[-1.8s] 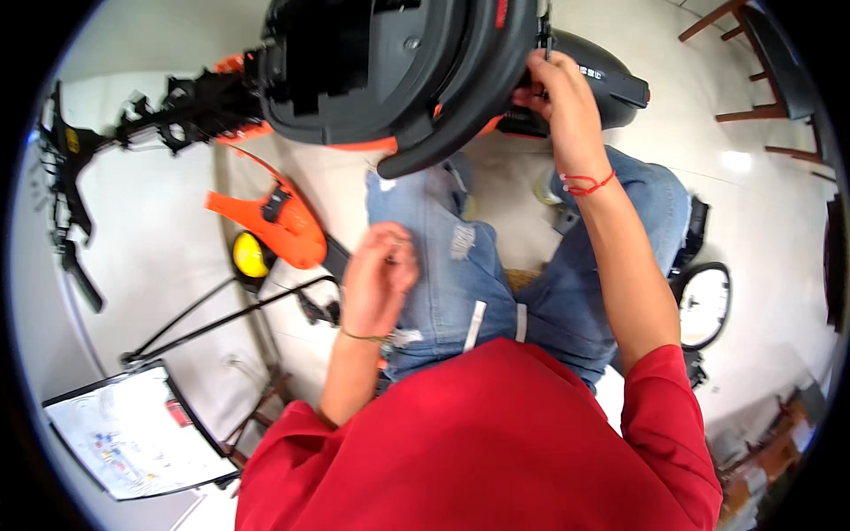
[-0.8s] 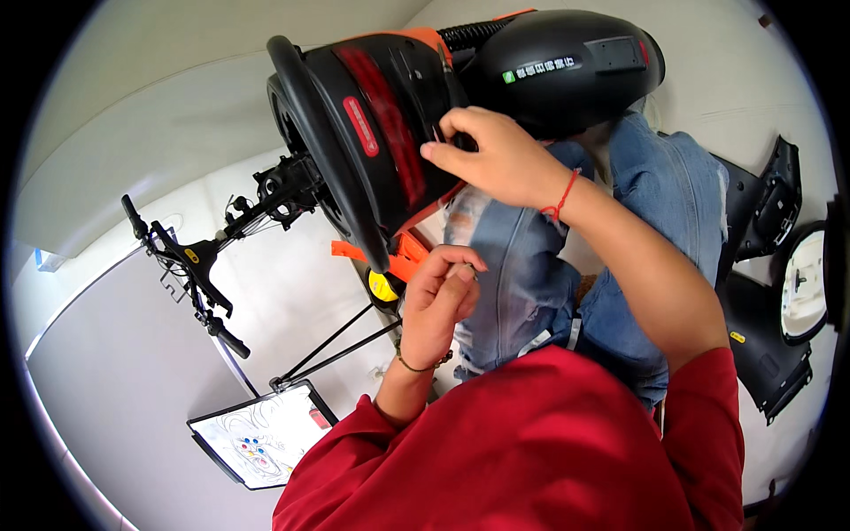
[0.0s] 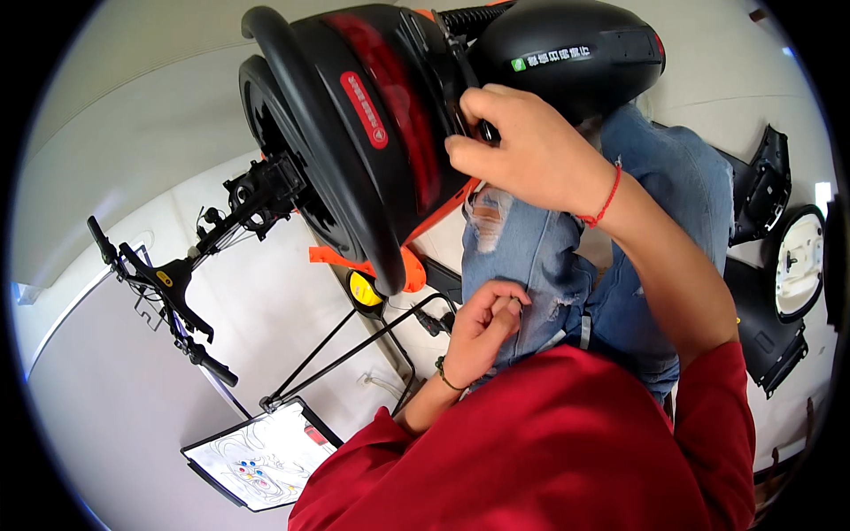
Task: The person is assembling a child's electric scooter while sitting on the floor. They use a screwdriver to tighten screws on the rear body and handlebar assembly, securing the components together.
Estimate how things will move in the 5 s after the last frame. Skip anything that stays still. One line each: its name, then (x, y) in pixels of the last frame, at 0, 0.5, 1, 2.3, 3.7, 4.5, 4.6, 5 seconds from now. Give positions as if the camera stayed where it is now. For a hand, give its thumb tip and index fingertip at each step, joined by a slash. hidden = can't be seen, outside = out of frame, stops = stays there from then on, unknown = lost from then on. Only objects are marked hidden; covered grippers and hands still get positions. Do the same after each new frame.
black-handled screwdriver: (469, 73) (473, 69) (485, 77) (462, 73) outside outside outside outside
small silver screw: hidden hidden hidden hidden (255, 118) (320, 117) (322, 115) (300, 138)
left hand: (516, 305)/(525, 299) (535, 306)/(543, 301) (536, 301)/(545, 297) (541, 328)/(551, 319) (245, 120)/(251, 109) (319, 127)/(312, 92) (322, 128)/(314, 95) (305, 136)/(295, 132)
right hand: (458, 147)/(484, 139) (478, 134)/(499, 132) (494, 158)/(511, 148) (438, 195)/(482, 153) (371, 25)/(363, 30) outside (393, 1)/(389, 6) outside

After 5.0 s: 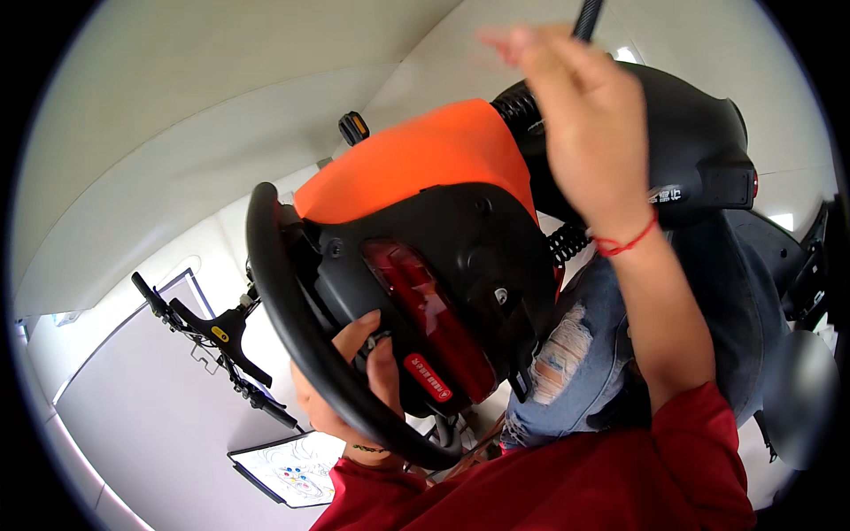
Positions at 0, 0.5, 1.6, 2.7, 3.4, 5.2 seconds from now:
black-handled screwdriver: (588, 16) (537, 16) (618, 360) (635, 350) (627, 373) (591, 337)
left hand: (381, 339)/(367, 325) (380, 332)/(364, 324) (390, 284)/(379, 265) (391, 296)/(380, 273) (395, 307)/(394, 294) (313, 390)/(328, 353)
right hand: (522, 42)/(503, 50) (485, 43)/(463, 58) (633, 372)/(629, 352) (668, 350)/(653, 326) (653, 377)/(642, 353) (614, 336)/(602, 328)

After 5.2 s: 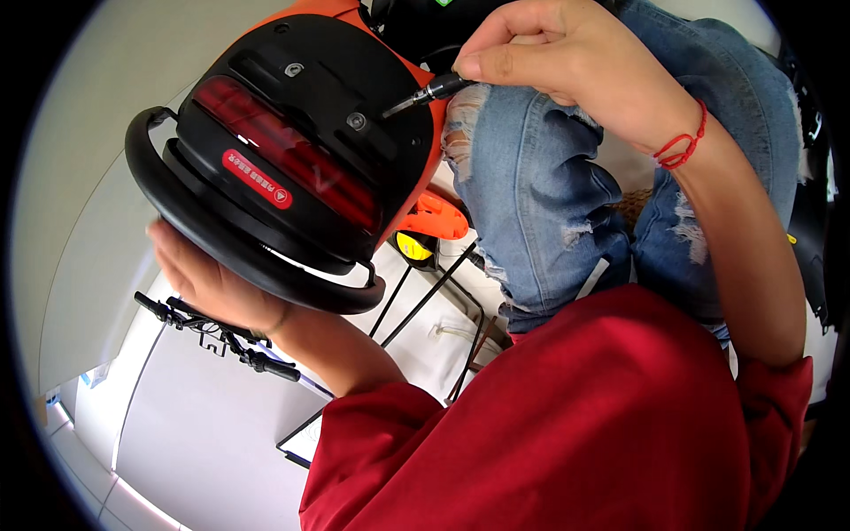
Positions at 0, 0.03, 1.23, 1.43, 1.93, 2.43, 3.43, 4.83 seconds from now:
black-handled screwdriver: (452, 84) (453, 83) (445, 87) (444, 88) (444, 84) (444, 81) (475, 28) (471, 33)
small silver screw: hidden hidden (434, 144) (440, 138) (403, 203) (437, 215) hidden hidden
left hand: (162, 231)/(177, 198) (164, 255)/(180, 220) (420, 145)/(440, 140) (425, 141)/(450, 138) (388, 228)/(384, 188) (432, 222)/(419, 194) (524, 20)/(510, 19) outside
right hand: (476, 65)/(470, 74) (477, 66)/(470, 74) (475, 78)/(463, 80) (472, 76)/(455, 75) (470, 72)/(455, 77) (477, 67)/(466, 71) (495, 28)/(477, 27) (504, 68)/(496, 31)

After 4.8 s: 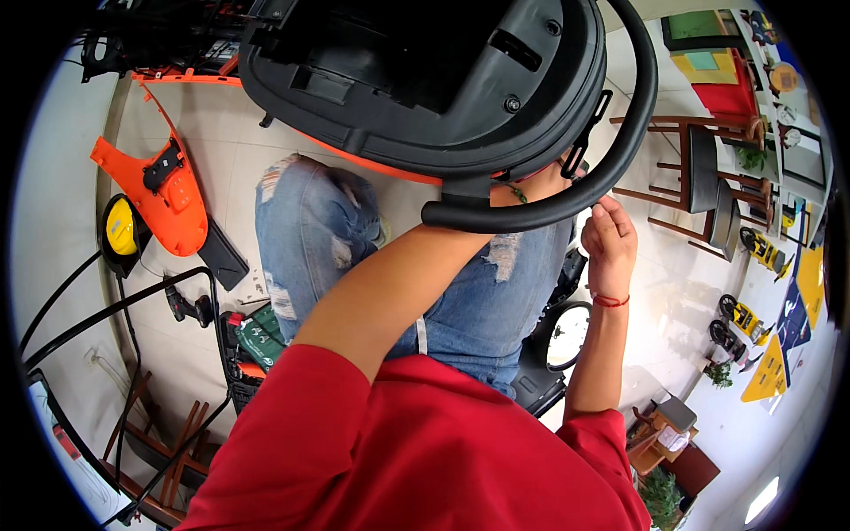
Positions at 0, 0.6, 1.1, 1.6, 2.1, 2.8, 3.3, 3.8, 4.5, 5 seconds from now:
black-handled screwdriver: (594, 189) (589, 183) (560, 294) (546, 300) (540, 302) (546, 302) (544, 299) (549, 267) (545, 250) (547, 241)
small silver screw: hidden hidden hidden (509, 240) (506, 233) (513, 235) (514, 232) (514, 188) (510, 185) (507, 181)
left hand: (580, 166)/(576, 163) (557, 304)/(553, 295) (498, 219)/(520, 228) (497, 238)/(515, 245) (494, 233)/(516, 240) (499, 233)/(530, 242) (498, 232)/(531, 233) (504, 202)/(531, 213) (496, 190)/(529, 191) (528, 218)/(523, 236)
right hand: (601, 209)/(591, 193) (608, 202)/(595, 190) (570, 328)/(577, 304) (551, 328)/(558, 305) (548, 334)/(556, 310) (552, 337)/(561, 315) (550, 327)/(561, 306) (549, 300)/(560, 276) (545, 279)/(555, 253) (546, 265)/(551, 246)

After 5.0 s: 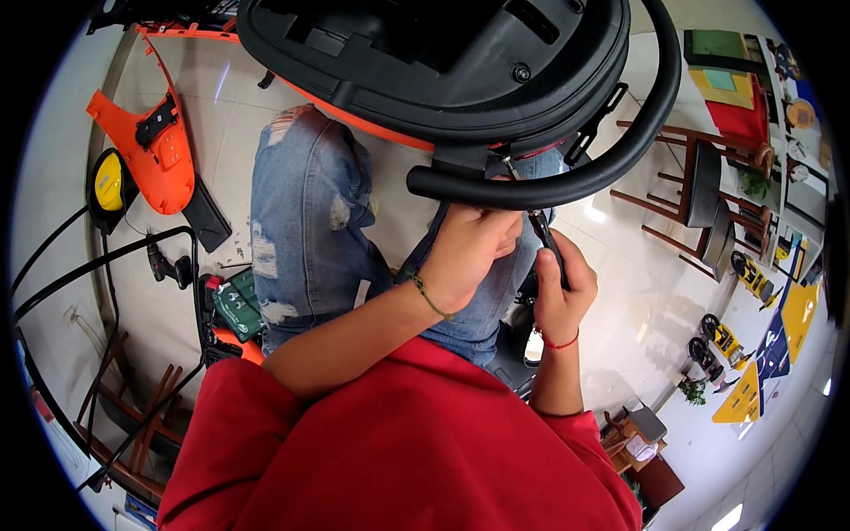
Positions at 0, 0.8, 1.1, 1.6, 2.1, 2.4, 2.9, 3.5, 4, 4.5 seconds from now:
black-handled screwdriver: (542, 228) (521, 242) (524, 242) (521, 243) (524, 242) (521, 247) (519, 244) (524, 226) (514, 222) (502, 229)
small silver screw: (506, 159) (504, 155) (505, 155) (499, 154) (499, 153) (496, 152) (491, 151) hidden hidden (489, 147)
left hand: (524, 200)/(517, 219) (522, 213)/(531, 226) (524, 209)/(533, 224) (531, 224)/(531, 240) (530, 226)/(532, 248) (531, 226)/(530, 245) (531, 230)/(528, 251) (486, 131)/(490, 88) (482, 135)/(506, 123) (507, 131)/(489, 91)
right hand: (538, 254)/(545, 234) (516, 283)/(528, 251) (495, 307)/(538, 273) (531, 310)/(552, 281) (545, 299)/(521, 286) (545, 296)/(526, 284) (520, 295)/(534, 274) (559, 275)/(514, 276) (550, 274)/(515, 266) (533, 261)/(514, 276)

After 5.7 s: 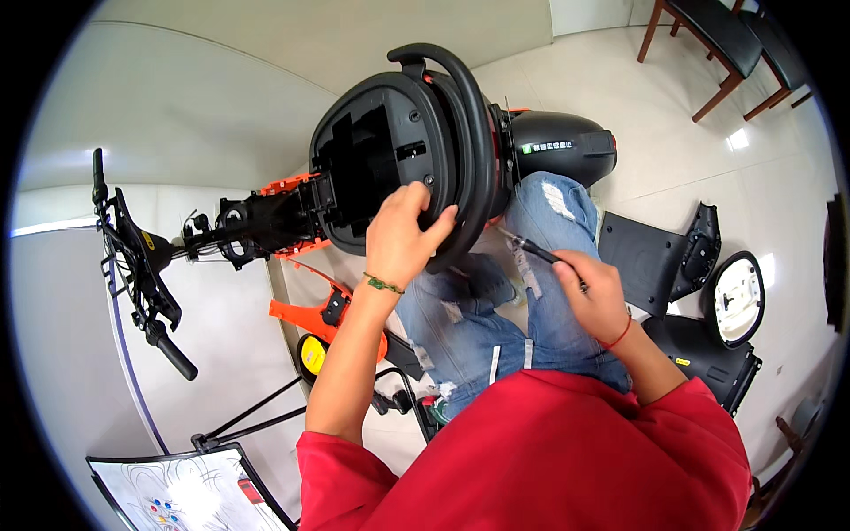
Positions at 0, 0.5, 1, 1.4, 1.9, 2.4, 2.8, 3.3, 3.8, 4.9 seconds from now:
black-handled screwdriver: (535, 250) (493, 329) (489, 325) (485, 326) (490, 318) (487, 320) (488, 317) (493, 321) (502, 321) (531, 249)
left hand: (444, 209)/(417, 214) (514, 319)/(535, 317) (508, 321)/(518, 336) (502, 322)/(512, 335) (507, 318)/(520, 318) (504, 317)/(518, 319) (504, 315)/(519, 318) (512, 321)/(525, 326) (517, 312)/(533, 326) (545, 242)/(557, 260)
right hand: (559, 269)/(559, 258) (514, 360)/(512, 338) (568, 219)/(566, 204) (515, 134)/(516, 153) (528, 140)/(530, 158) (474, 149)/(489, 130) (467, 139)/(484, 126) (492, 135)/(501, 137) (534, 345)/(538, 318) (566, 294)/(559, 267)

